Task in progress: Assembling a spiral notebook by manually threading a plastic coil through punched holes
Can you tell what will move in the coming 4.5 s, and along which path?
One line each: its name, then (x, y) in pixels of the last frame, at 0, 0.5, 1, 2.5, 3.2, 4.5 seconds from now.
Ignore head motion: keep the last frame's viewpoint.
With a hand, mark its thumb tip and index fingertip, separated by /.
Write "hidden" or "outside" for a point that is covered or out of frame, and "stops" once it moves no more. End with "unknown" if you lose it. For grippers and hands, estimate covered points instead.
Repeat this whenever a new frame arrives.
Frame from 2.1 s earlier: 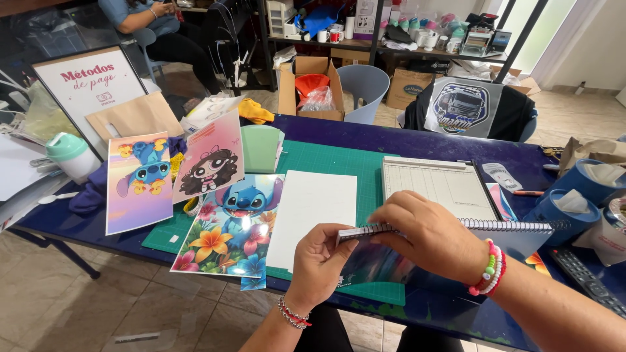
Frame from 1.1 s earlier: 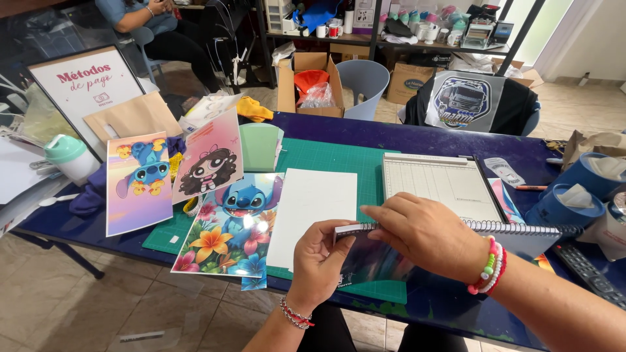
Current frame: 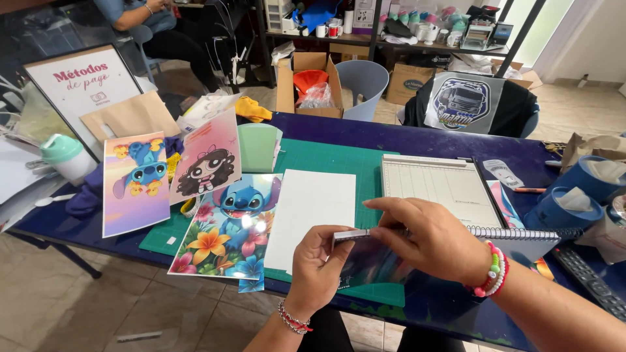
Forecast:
dark glossy notebook: (425, 276) (425, 278) (426, 279) (474, 256) stops
black plastic spiral coil: (477, 232) (473, 232) (473, 229) (469, 228) stops
left hand: (350, 243)/(349, 231) (365, 251)/(365, 239) stops
right hand: (375, 235)/(367, 207) (367, 250)/(370, 242) (366, 247)/(367, 239) (367, 245)/(364, 228) (368, 250)/(365, 232) (368, 245)/(367, 230)

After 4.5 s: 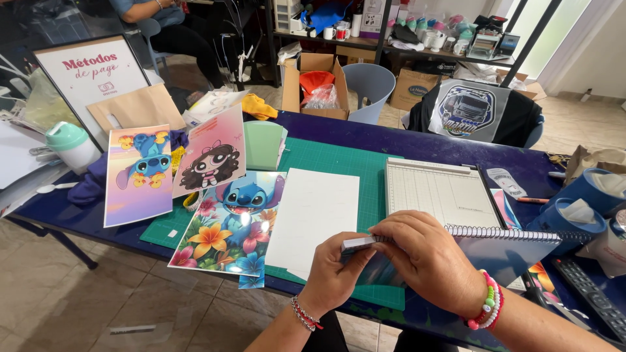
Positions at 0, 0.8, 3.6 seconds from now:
dark glossy notebook: (479, 262) (427, 281) (396, 274)
black plastic spiral coil: (477, 232) (485, 234) (509, 252)
left hand: (373, 252)/(373, 241) (371, 252)/(372, 242) (377, 264)/(367, 245)
right hand: (376, 246)/(374, 232) (381, 250)/(373, 236) (400, 258)/(401, 236)

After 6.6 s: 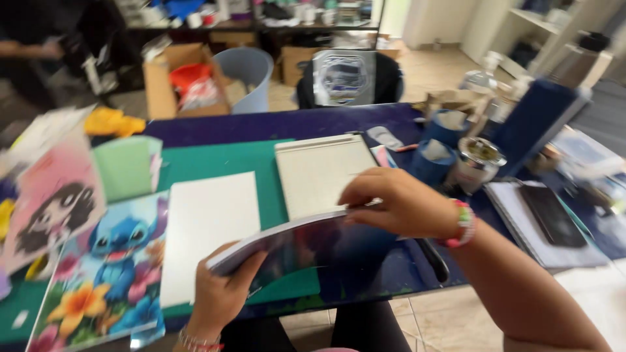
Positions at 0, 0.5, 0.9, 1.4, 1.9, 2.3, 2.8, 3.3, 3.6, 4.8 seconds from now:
dark glossy notebook: (318, 246) (317, 239) (321, 238) (320, 239) (327, 234) (333, 236) (333, 237) (317, 247) (314, 253) (325, 253)
black plastic spiral coil: (337, 213) (347, 202) (352, 203) (353, 203) (355, 201) (361, 203) (361, 206) (340, 210) (340, 214) (354, 209)
left hand: (261, 256)/(257, 249) (260, 252)/(256, 245) (260, 251)/(252, 250) (255, 253)/(248, 251) (263, 249)/(256, 248) (261, 252)/(256, 252) (263, 257)/(258, 251) (261, 260)/(258, 253) (256, 267)/(244, 234) (277, 244)/(266, 224)
right hand: (346, 221)/(343, 206) (424, 318)/(383, 308) unknown

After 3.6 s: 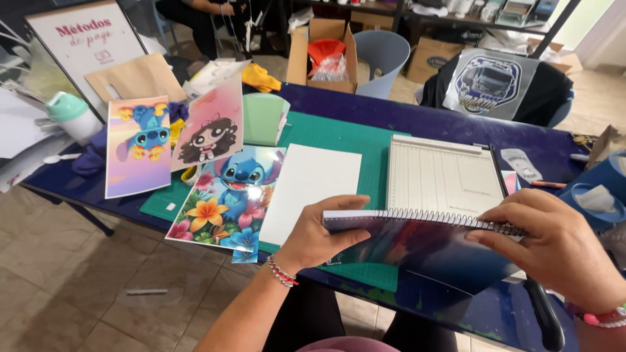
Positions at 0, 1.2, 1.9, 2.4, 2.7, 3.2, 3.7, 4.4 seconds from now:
dark glossy notebook: (425, 246) (432, 252) (436, 257) (435, 252) (442, 256) (433, 253) (429, 250) (423, 249)
black plastic spiral coil: (465, 220) (483, 221) (493, 227) (498, 225) (507, 230) (494, 225) (479, 222) (474, 220)
left hand: (367, 235)/(364, 202) (390, 223)/(390, 202) (413, 228)/(399, 202) (402, 215)/(405, 203) (405, 219)/(410, 202) (402, 217)/(414, 199) (395, 213)/(400, 197) (398, 210)/(389, 200)
right hand: (474, 239)/(483, 225) (507, 239)/(506, 231) (523, 253)/(527, 242) (543, 257)/(544, 238) (556, 258)/(555, 245) (498, 251)/(506, 225) (486, 239)/(494, 232) (472, 239)/(484, 217)

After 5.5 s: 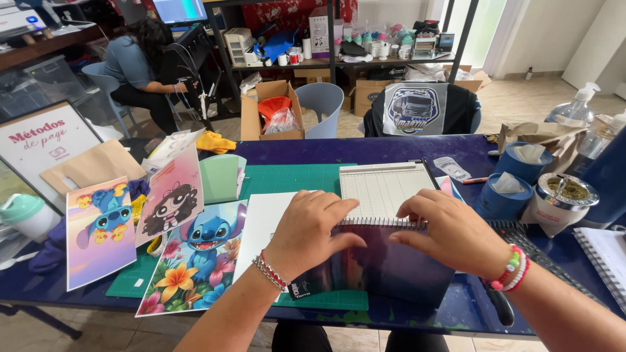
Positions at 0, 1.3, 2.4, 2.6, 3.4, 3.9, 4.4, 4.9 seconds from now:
dark glossy notebook: (377, 261) (373, 261) (374, 260) (371, 259) (376, 257) (383, 250) (385, 252) (376, 252)
black plastic spiral coil: (403, 223) (402, 222) (395, 223) (397, 222) (410, 219) (418, 216) (420, 219) (413, 217)
left hand: (367, 242)/(356, 203) (379, 240)/(372, 180) (370, 232)/(373, 191) (358, 234)/(361, 190) (345, 235)/(349, 194) (346, 237)/(352, 190) (347, 227)/(353, 197) (340, 228)/(354, 201)
right hand: (396, 236)/(402, 219) (394, 235)/(393, 213) (400, 230)/(401, 223) (402, 235)/(401, 219) (455, 229)/(451, 222) (463, 235)/(454, 216) (456, 236)/(464, 229) (455, 231)/(465, 219)

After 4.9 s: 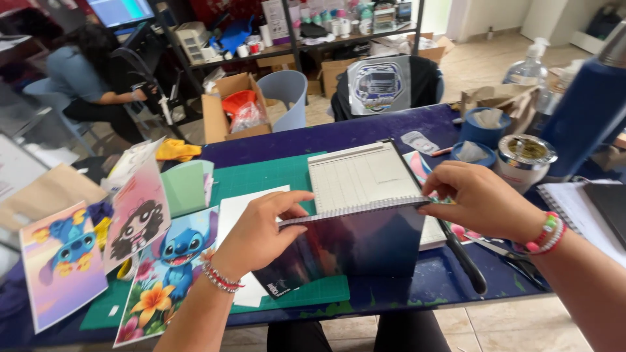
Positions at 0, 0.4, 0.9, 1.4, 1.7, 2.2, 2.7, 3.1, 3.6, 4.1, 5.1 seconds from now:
black plastic spiral coil: (377, 205) (374, 205) (361, 204) (358, 205) (361, 207) (361, 208) (360, 209) (361, 221) (360, 212) stops
left hand: (304, 228)/(314, 199) (305, 224)/(308, 199) (302, 227)/(298, 192) (302, 222)/(299, 213) (308, 225)/(302, 217) (310, 225)/(314, 214) (326, 235)/(316, 209) (328, 237)/(320, 209) (331, 234)/(321, 191) (328, 226)/(324, 215) (346, 237)/(339, 188)
right hand: (422, 212)/(430, 199) (427, 211)/(434, 213) (417, 212)/(422, 206) (422, 213)/(419, 199) (420, 217)/(425, 213) (417, 221)/(415, 199) (416, 212)/(412, 203) (416, 213)/(418, 198) (418, 226)/(420, 212) (415, 218)/(414, 207) (418, 220)/(417, 205)

